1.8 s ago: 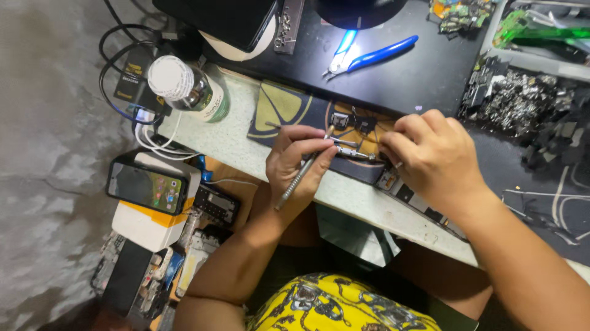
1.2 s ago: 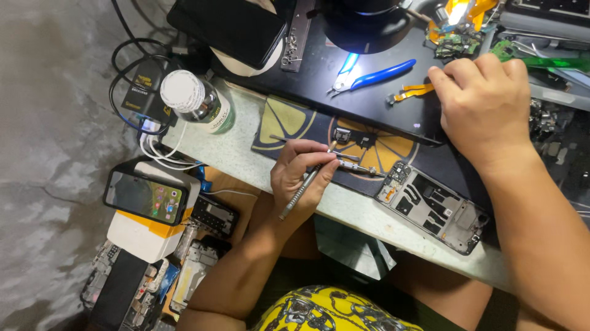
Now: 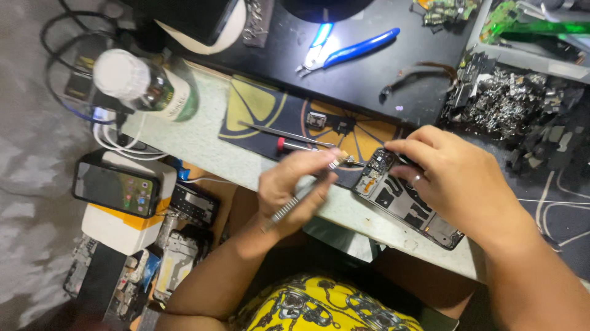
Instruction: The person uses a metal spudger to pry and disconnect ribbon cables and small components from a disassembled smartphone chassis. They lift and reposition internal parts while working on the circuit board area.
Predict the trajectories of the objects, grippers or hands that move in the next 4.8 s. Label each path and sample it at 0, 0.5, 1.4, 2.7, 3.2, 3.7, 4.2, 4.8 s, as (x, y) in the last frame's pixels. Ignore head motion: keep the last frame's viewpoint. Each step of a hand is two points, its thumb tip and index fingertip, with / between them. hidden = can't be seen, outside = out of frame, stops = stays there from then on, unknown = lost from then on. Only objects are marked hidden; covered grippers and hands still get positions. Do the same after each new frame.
metal craft-knife pry tool: (302, 194) (331, 233) (341, 229) (358, 231) (356, 226) (356, 227) (357, 225) (359, 224)
left hand: (334, 177)/(333, 160) (355, 211)/(365, 194) (361, 212)/(364, 203) (371, 216)/(372, 204) (365, 220)/(369, 203) (369, 215)/(369, 202) (369, 215)/(372, 200) (373, 213)/(368, 206)
right hand: (395, 169)/(393, 146) (397, 164)/(391, 147) (405, 169)/(394, 149) (409, 169)/(396, 150) (408, 169)/(396, 150) (406, 169)/(396, 151) (405, 164)/(396, 150) (403, 162)/(395, 150)

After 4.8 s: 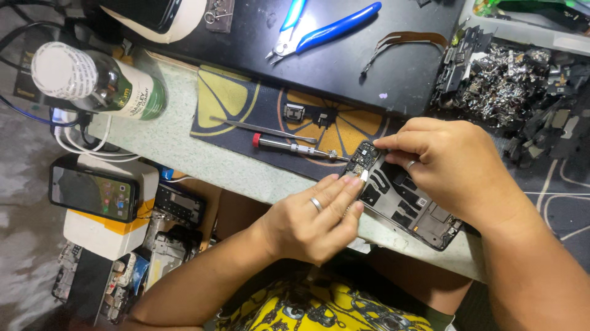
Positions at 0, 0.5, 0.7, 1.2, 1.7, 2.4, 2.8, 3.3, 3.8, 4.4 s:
metal craft-knife pry tool: (341, 225) (338, 228) (334, 226) (337, 228) (338, 227) (335, 226) (341, 230) (325, 227) (321, 222) (306, 215)
left hand: (356, 212)/(350, 206) (351, 216)/(353, 200) (351, 216)/(352, 199) (355, 219)/(352, 205) (358, 214)/(347, 206) (353, 215)/(349, 201) (354, 219)/(354, 201) (340, 220)/(344, 202) (334, 212)/(340, 195) (333, 204)/(336, 193)

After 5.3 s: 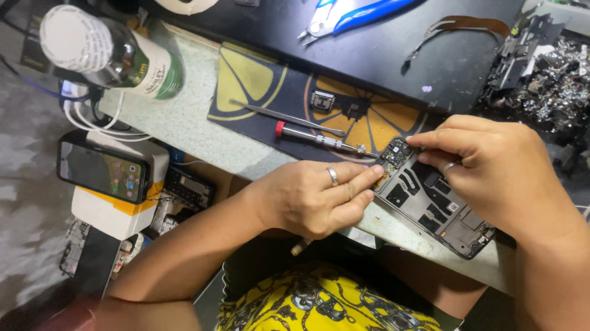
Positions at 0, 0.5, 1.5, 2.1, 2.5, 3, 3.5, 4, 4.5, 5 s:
metal craft-knife pry tool: (339, 211) (330, 209) (341, 214) (338, 228) (341, 224) (339, 225) (348, 229) (351, 229) (340, 228) (337, 227)
opened smartphone chassis: (435, 199) (436, 198) (438, 200) (396, 208) (386, 209) stops
left hand: (360, 202)/(361, 188) (350, 197)/(359, 184) (365, 202)/(365, 187) (364, 207)/(369, 195) (365, 208)/(370, 193) (365, 209)/(371, 195) (367, 215)/(373, 199) (372, 218)/(364, 211) (358, 215)/(369, 199) (354, 215)/(363, 200)
right hand: (425, 155)/(416, 135) (427, 157)/(418, 136) (429, 159)/(421, 139) (410, 172)/(414, 145) (408, 178)/(402, 147) (409, 178)/(404, 151) (405, 176)/(403, 151) (405, 176)/(403, 151) (406, 179)/(403, 150) (408, 179)/(409, 151)

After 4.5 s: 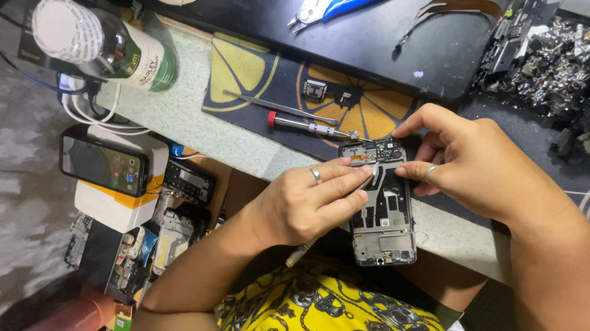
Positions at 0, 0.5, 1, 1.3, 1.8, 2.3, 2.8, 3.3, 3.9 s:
metal craft-knife pry tool: (332, 221) (329, 219) (331, 218) (329, 217) (328, 217) (331, 218) (334, 216) (345, 220) (341, 216)
left hand: (350, 207)/(360, 191) (346, 207)/(355, 192) (347, 204)/(356, 188) (349, 201)/(355, 187) (351, 203)/(355, 189) (355, 202)/(357, 189) (363, 195)/(359, 186) (366, 201)/(355, 196) (362, 207)/(360, 195)
right hand: (399, 172)/(396, 144) (401, 172)/(403, 144) (402, 171)/(403, 146) (401, 171)/(404, 147) (402, 172)/(405, 148) (401, 172)/(403, 147) (402, 172)/(404, 147) (400, 168)/(402, 143) (402, 170)/(408, 141)

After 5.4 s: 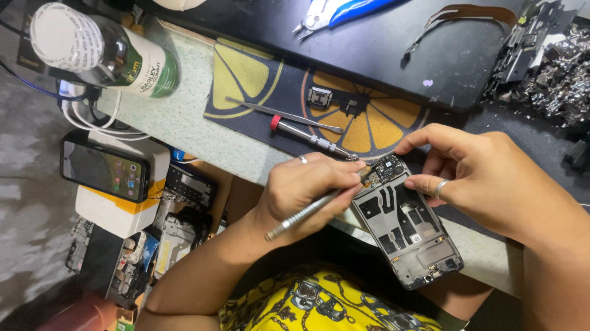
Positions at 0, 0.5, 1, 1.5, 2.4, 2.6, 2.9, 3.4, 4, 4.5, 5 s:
metal craft-knife pry tool: (316, 205) (315, 144) (322, 133) (294, 165) (334, 228) (332, 225) (339, 229) (349, 234) (352, 233) (361, 236) (353, 232)
opened smartphone chassis: (406, 222) (402, 221) (406, 218) (432, 205) (436, 207) stops
red-capped precision screwdriver: (317, 141) (300, 129) (304, 113) stops
left hand: (358, 189)/(354, 176) (356, 153)/(350, 152) (361, 149)/(352, 147) (340, 167)/(341, 152) (356, 211)/(358, 200) (359, 205)/(361, 195) (361, 212)/(364, 201) (369, 217)/(369, 204) (372, 215)/(375, 200) (376, 214)/(380, 199) (369, 218)/(373, 200)
right hand: (401, 182)/(400, 160) (404, 180)/(399, 156) (409, 179)/(398, 153) (438, 167)/(402, 141) (425, 163)/(409, 143) (424, 162)/(410, 143) (426, 168)/(411, 145) (424, 167)/(412, 144) (429, 166)/(413, 143) (425, 161)/(412, 139) (424, 165)/(411, 142)

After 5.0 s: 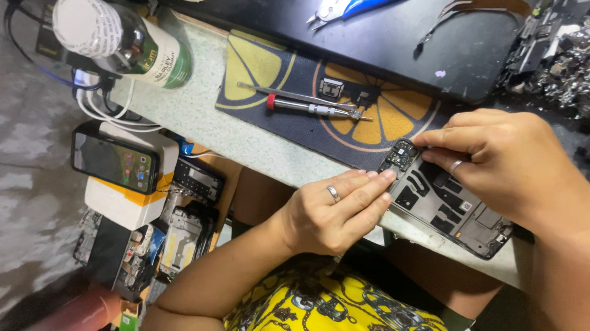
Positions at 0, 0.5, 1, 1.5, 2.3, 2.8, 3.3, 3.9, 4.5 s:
metal craft-knife pry tool: (361, 222) (363, 224) (364, 221) (343, 213) (342, 212) (353, 215) (357, 216) stops
small black circuit board: (401, 154) (401, 154) (401, 154) (395, 159) (402, 155) (397, 164) (408, 175) (409, 178) (430, 158)
left hand: (378, 209)/(382, 191) (380, 206)/(385, 186) (375, 204)/(384, 186) (367, 190)/(369, 179) (367, 186)/(364, 177) (372, 191)/(374, 182) (374, 199)/(377, 192) (379, 206)/(367, 204) (380, 199)/(368, 202)
right hand: (431, 160)/(419, 138) (430, 158)/(417, 135) (433, 155)/(415, 135) (435, 153)/(422, 140) (422, 163)/(416, 144) (427, 173)/(418, 159) (443, 180)/(432, 171) (429, 185)/(425, 170) (443, 163)/(440, 152)

